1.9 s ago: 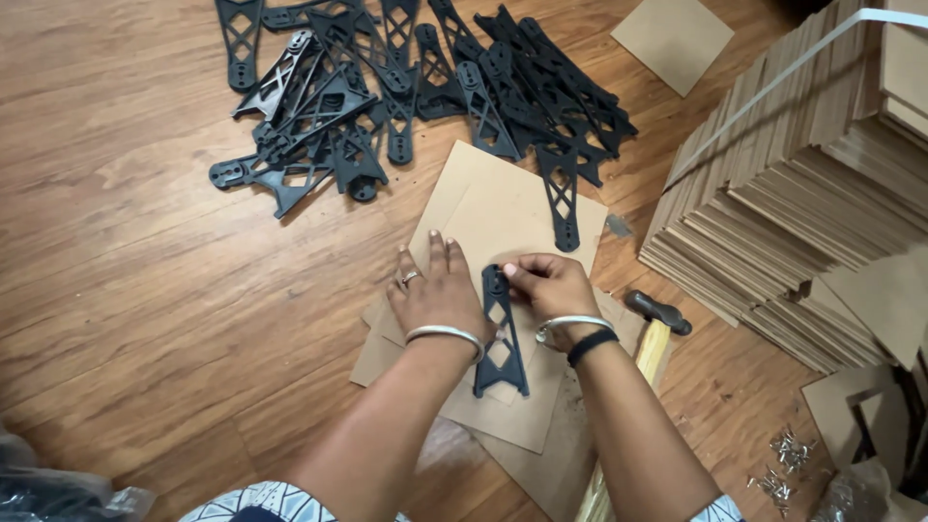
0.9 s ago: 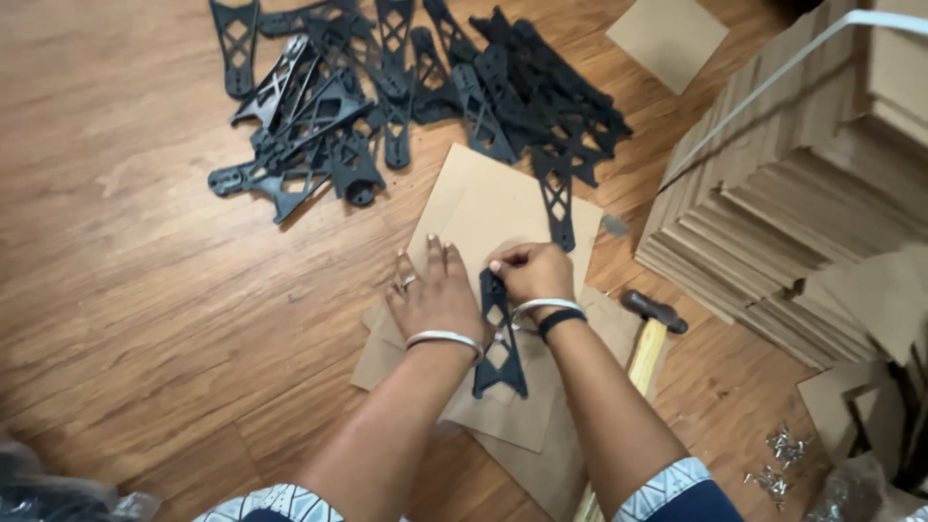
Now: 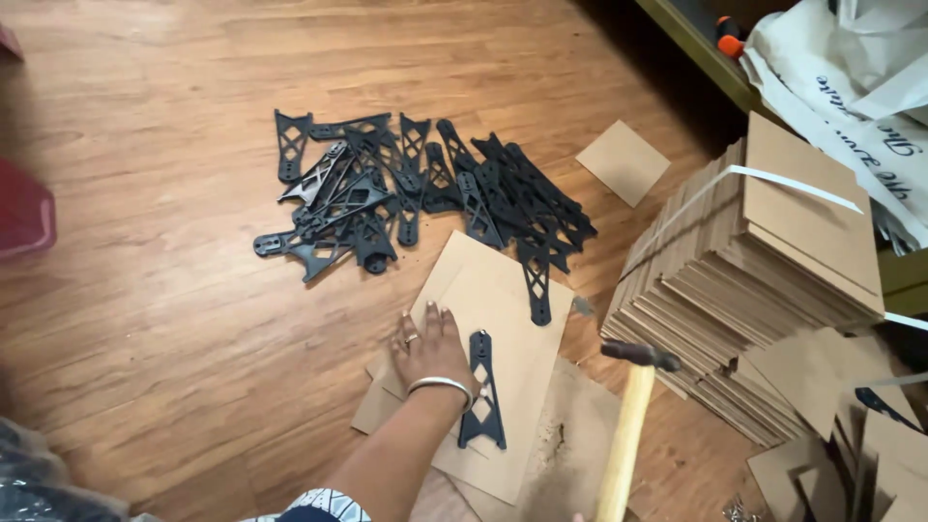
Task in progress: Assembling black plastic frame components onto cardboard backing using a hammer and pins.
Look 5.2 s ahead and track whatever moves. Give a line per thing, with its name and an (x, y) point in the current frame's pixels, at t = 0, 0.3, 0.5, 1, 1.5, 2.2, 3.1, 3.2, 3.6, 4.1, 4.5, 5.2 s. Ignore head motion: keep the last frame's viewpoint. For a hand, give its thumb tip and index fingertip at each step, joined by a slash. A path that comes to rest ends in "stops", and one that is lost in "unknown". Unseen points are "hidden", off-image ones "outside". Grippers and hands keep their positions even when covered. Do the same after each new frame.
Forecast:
wooden-handled hammer: (628, 428) (578, 403) (538, 384) (522, 392) (555, 378) (549, 441) (549, 441) (549, 441) (549, 441) (549, 441) (536, 429) (573, 375)
small silver pin: hidden hidden hidden hidden hidden hidden outside (668, 509) (488, 358) (476, 356) stops
left hand: (476, 384)/(441, 308) (475, 381)/(435, 305) (478, 384)/(437, 304) (477, 384)/(438, 304) (475, 386)/(440, 309) (481, 383)/(445, 307) (475, 379)/(441, 310) (468, 376)/(440, 312) (463, 372)/(436, 313) (461, 362)/(434, 314) (458, 368)/(435, 311) (482, 396)/(437, 306)

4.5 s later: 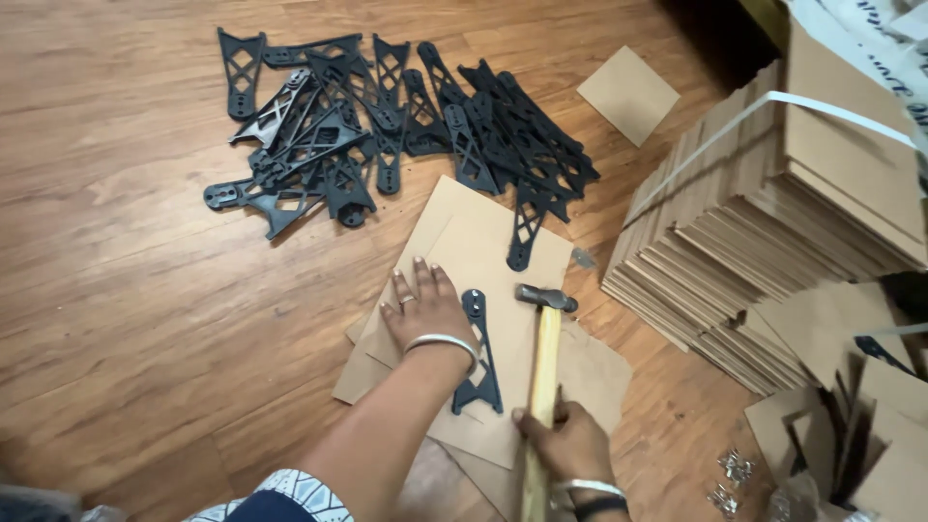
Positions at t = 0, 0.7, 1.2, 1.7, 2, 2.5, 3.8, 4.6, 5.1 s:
wooden-handled hammer: (544, 389) (597, 339) (560, 359) (570, 355) (610, 400) (640, 435) hidden hidden (617, 403)
black plastic lattice bracket: (477, 352) (477, 352) (477, 352) (477, 352) (494, 329) hidden hidden hidden hidden
small brown cardboard sheet: (478, 302) (478, 302) (478, 302) (478, 302) (489, 318) (518, 341) (511, 372) (511, 372) hidden
left hand: (455, 323)/(429, 262) (482, 352)/(430, 257) (483, 354)/(433, 257) (483, 359)/(434, 264) (525, 383)/(471, 291) (491, 316)/(487, 287) (481, 407)/(454, 296) (476, 385)/(457, 298) unknown
right hand: (524, 416)/(558, 418) (550, 407)/(582, 374) (527, 412)/(550, 381) (541, 406)/(563, 381) (516, 422)/(572, 405) (510, 430)/(558, 417) unknown

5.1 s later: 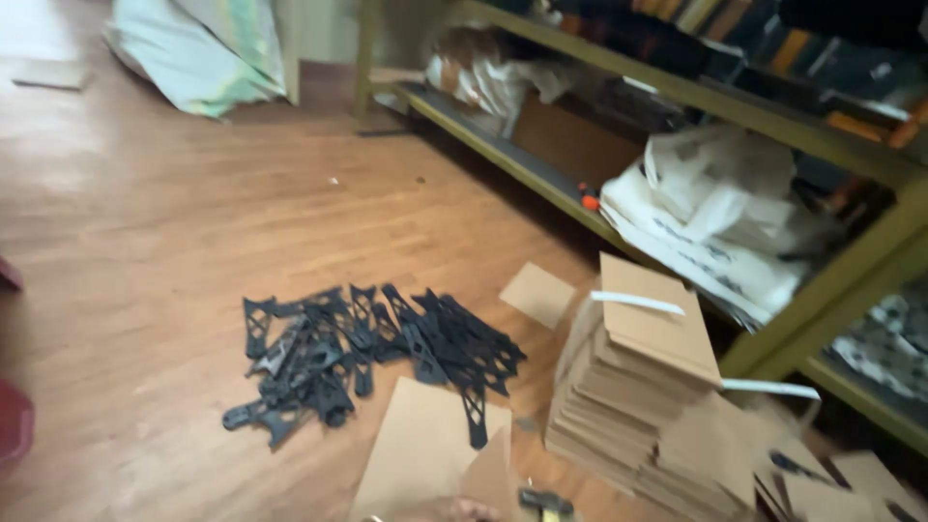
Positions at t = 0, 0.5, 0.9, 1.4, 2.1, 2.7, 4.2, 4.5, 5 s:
black plastic lattice bracket: (474, 415) (474, 415) (474, 415) (474, 415) (535, 441) outside outside stops
small brown cardboard sheet: (650, 312) (650, 312) (663, 329) outside (433, 505) (457, 501) stops

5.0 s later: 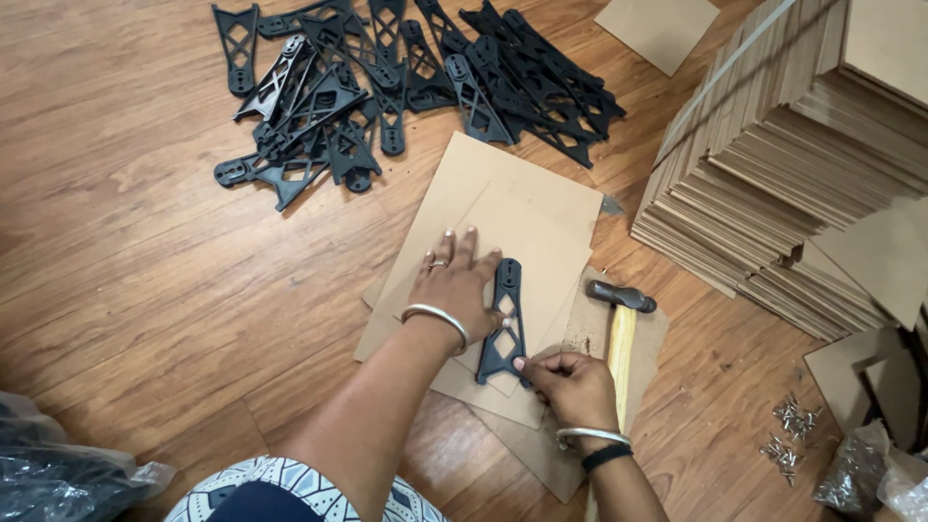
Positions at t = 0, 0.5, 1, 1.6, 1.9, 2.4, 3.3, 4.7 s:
wooden-handled hammer: (619, 374) (619, 374) (619, 374) (619, 374) (619, 374) (619, 374) (619, 374) (629, 356)
small silver pin: hidden hidden hidden (729, 376) (520, 269) (507, 261) stops
left hand: (504, 321)/(494, 248) (501, 310)/(460, 225) (503, 312)/(458, 229) (500, 319)/(461, 234) (496, 320)/(455, 233) stops
right hand: (520, 365)/(528, 375) (729, 399)/(730, 388) (775, 423)/(789, 440) (733, 360)/(735, 370) (530, 269)/(528, 276) (507, 257)/(510, 262) (512, 248)/(513, 259) (609, 410)/(619, 398)

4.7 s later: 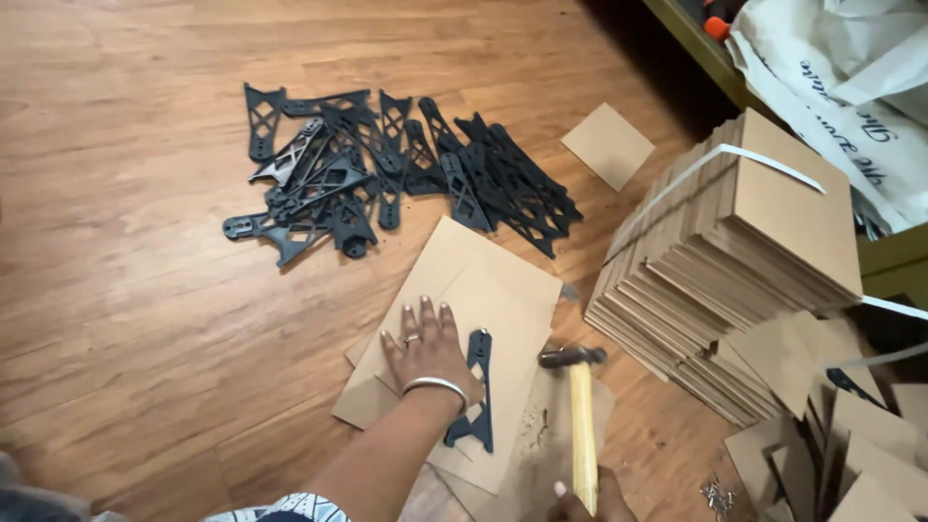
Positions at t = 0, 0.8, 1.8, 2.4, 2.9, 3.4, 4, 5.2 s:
wooden-handled hammer: (583, 428) (605, 360) (571, 414) (579, 430) stops
small silver pin: hidden hidden hidden outside (656, 463) (492, 353) (481, 353) (478, 352)
left hand: (470, 384)/(439, 302) (471, 378)/(435, 299) (474, 385)/(448, 304) (477, 388)/(449, 303) (471, 385)/(445, 308) (463, 372)/(441, 307) (461, 368)/(438, 308) (461, 364)/(438, 308)
right hand: (562, 483)/(571, 471) (571, 434)/(614, 405) (628, 479)/(630, 476) outside (660, 459)/(661, 480) (505, 354)/(495, 348) (489, 357)/(488, 350) (481, 351)/(488, 348)

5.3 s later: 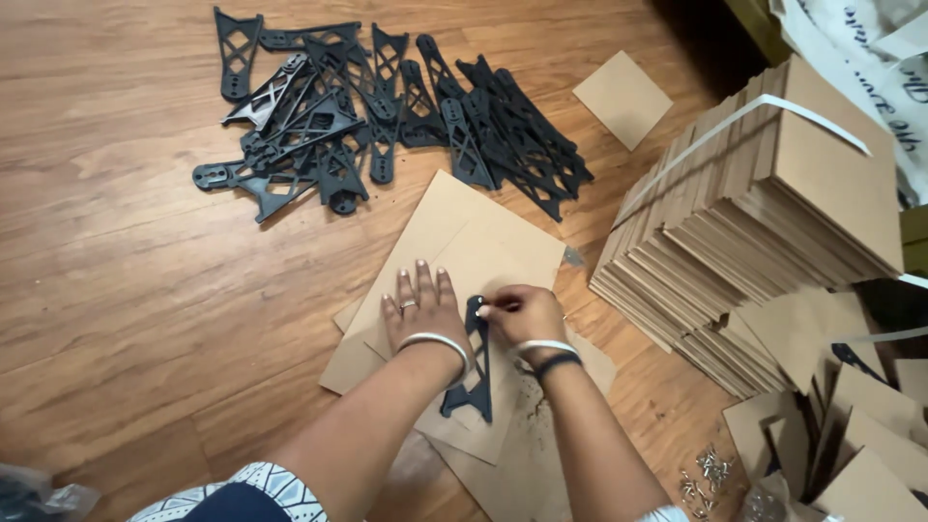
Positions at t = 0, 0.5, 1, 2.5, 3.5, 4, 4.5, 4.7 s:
wooden-handled hammer: (572, 397) (555, 408) hidden (569, 380) (575, 374) (556, 358) (528, 361) (548, 341)
black plastic lattice bracket: (473, 361) (473, 361) (473, 361) (484, 307) hidden hidden hidden hidden
small brown cardboard sheet: (467, 319) (467, 319) (467, 319) (462, 302) (490, 317) (490, 327) stops
left hand: (460, 331)/(436, 265) (477, 365)/(444, 262) (478, 366)/(442, 261) (509, 371)/(502, 305) (464, 395)/(428, 297) (473, 401)/(432, 299) (472, 394)/(433, 295) (470, 390)/(430, 297)
right hand: (490, 311)/(498, 302) (553, 497)/(552, 473) unknown

